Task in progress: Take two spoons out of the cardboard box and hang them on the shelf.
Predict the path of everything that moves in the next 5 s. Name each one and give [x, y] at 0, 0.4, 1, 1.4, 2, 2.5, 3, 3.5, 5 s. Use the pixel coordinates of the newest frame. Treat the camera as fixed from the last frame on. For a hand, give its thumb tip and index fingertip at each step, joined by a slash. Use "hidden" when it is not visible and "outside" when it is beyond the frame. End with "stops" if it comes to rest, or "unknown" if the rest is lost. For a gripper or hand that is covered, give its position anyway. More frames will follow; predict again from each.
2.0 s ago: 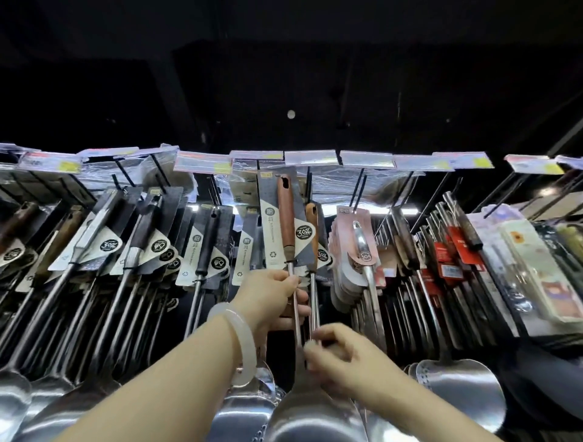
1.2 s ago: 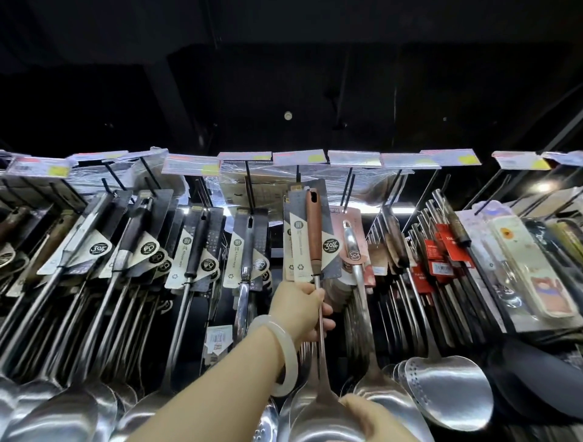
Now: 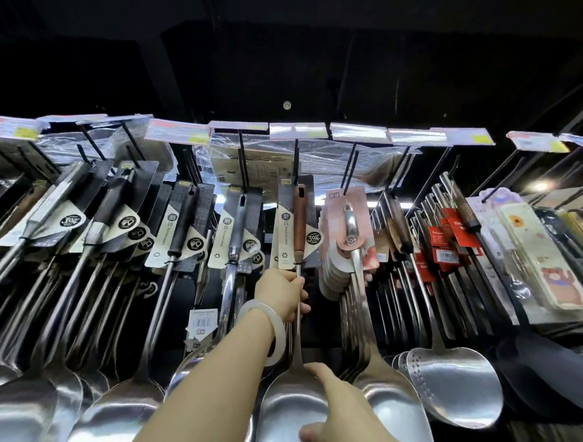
steel spatula with wooden handle: [298, 316] [299, 324] [301, 305] stops
left hand: [299, 279]/[308, 286] [302, 291]/[308, 283] [321, 341]/[312, 286] outside unknown
right hand: [302, 413]/[294, 351] [306, 425]/[301, 357] [337, 436]/[344, 385] outside unknown

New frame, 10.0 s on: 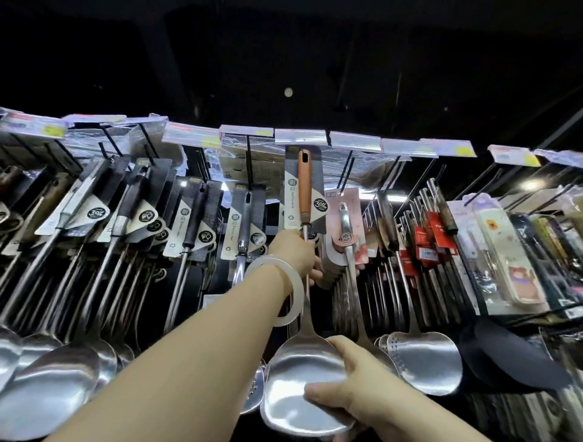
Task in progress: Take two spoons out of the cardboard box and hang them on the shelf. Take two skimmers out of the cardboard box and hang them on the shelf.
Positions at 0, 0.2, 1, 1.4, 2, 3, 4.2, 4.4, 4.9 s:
steel spatula with wooden handle on dark card: [306, 287] [304, 288] [302, 298] [297, 299] [300, 287] hidden hidden hidden hidden
left hand: [307, 244]/[315, 248] [306, 244]/[311, 251] [314, 296]/[301, 252] [307, 293]/[299, 253] [314, 361]/[306, 293] unknown
right hand: [301, 384]/[311, 338] [297, 379]/[306, 337] [301, 387]/[315, 341] [294, 393]/[306, 355] [318, 425]/[333, 347] unknown

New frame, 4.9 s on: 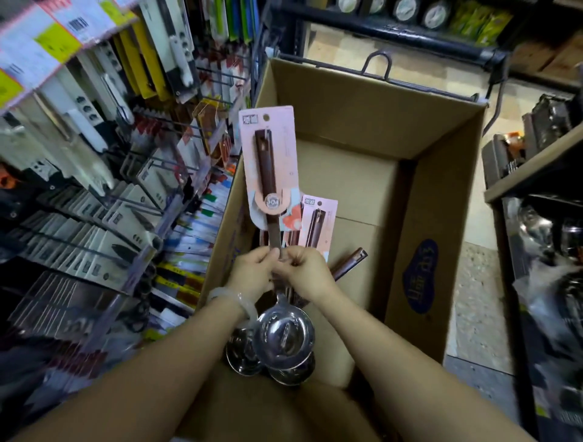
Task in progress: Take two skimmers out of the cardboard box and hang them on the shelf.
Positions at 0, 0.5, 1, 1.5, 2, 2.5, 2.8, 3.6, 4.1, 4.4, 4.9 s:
steel skimmer ladle on pink card: [276, 248] [257, 258] [252, 270] [255, 265] [255, 264] [250, 266] [253, 254] outside hidden hidden hidden
steel skimmer ladle on pink card: [281, 282] [281, 282] [281, 282] [289, 284] [290, 280] [303, 267] [320, 250] [255, 242] hidden hidden hidden
left hand: [278, 254]/[288, 257] [256, 261]/[268, 266] [251, 271]/[263, 276] [254, 265]/[265, 271] [254, 263]/[265, 269] [250, 261]/[257, 265] [255, 247]/[263, 244] unknown
right hand: [267, 263]/[276, 274] [298, 290]/[303, 284] [284, 309]/[285, 309] [281, 309]/[289, 309] [286, 304]/[296, 303] [303, 284]/[299, 275] [318, 260]/[311, 242] [249, 306]/[171, 198] unknown

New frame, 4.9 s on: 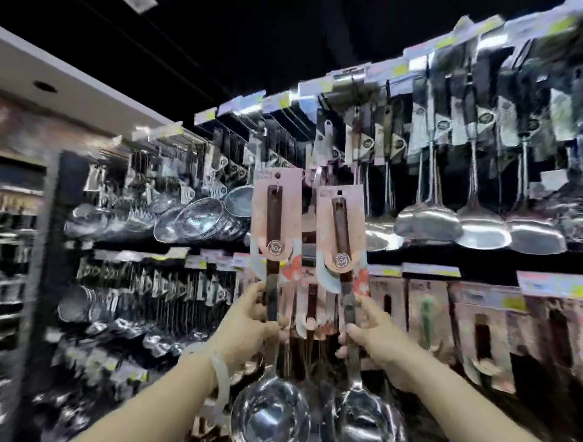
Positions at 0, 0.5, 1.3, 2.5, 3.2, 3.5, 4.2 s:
steel skimmer ladle on pink card: [271, 314] [230, 231] [239, 201] [243, 196] [256, 189] [266, 188] [277, 193]
steel skimmer ladle on pink card: [350, 321] [286, 224] [279, 177] [303, 190] [284, 194] [264, 196] hidden
left hand: [280, 330]/[284, 287] [232, 235]/[237, 212] [239, 201]/[241, 187] [242, 196]/[243, 181] [252, 193]/[257, 176] [268, 188]/[272, 172] [280, 192]/[283, 177]
right hand: [344, 324]/[335, 290] [283, 223]/[278, 205] [274, 175]/[272, 172] [307, 196]/[302, 192] [273, 192]/[288, 178] [254, 223]/[267, 198] [266, 227]/[274, 207]

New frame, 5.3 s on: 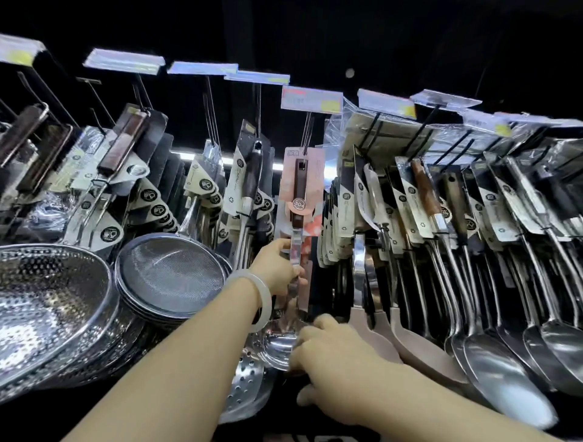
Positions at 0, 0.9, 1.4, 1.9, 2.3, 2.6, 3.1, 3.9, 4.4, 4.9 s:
left hand: [298, 270]/[297, 245] [286, 321]/[296, 264] [328, 312]/[319, 253] outside unknown
right hand: [300, 389]/[298, 367] [306, 359]/[289, 346] [325, 369]/[325, 316] outside unknown

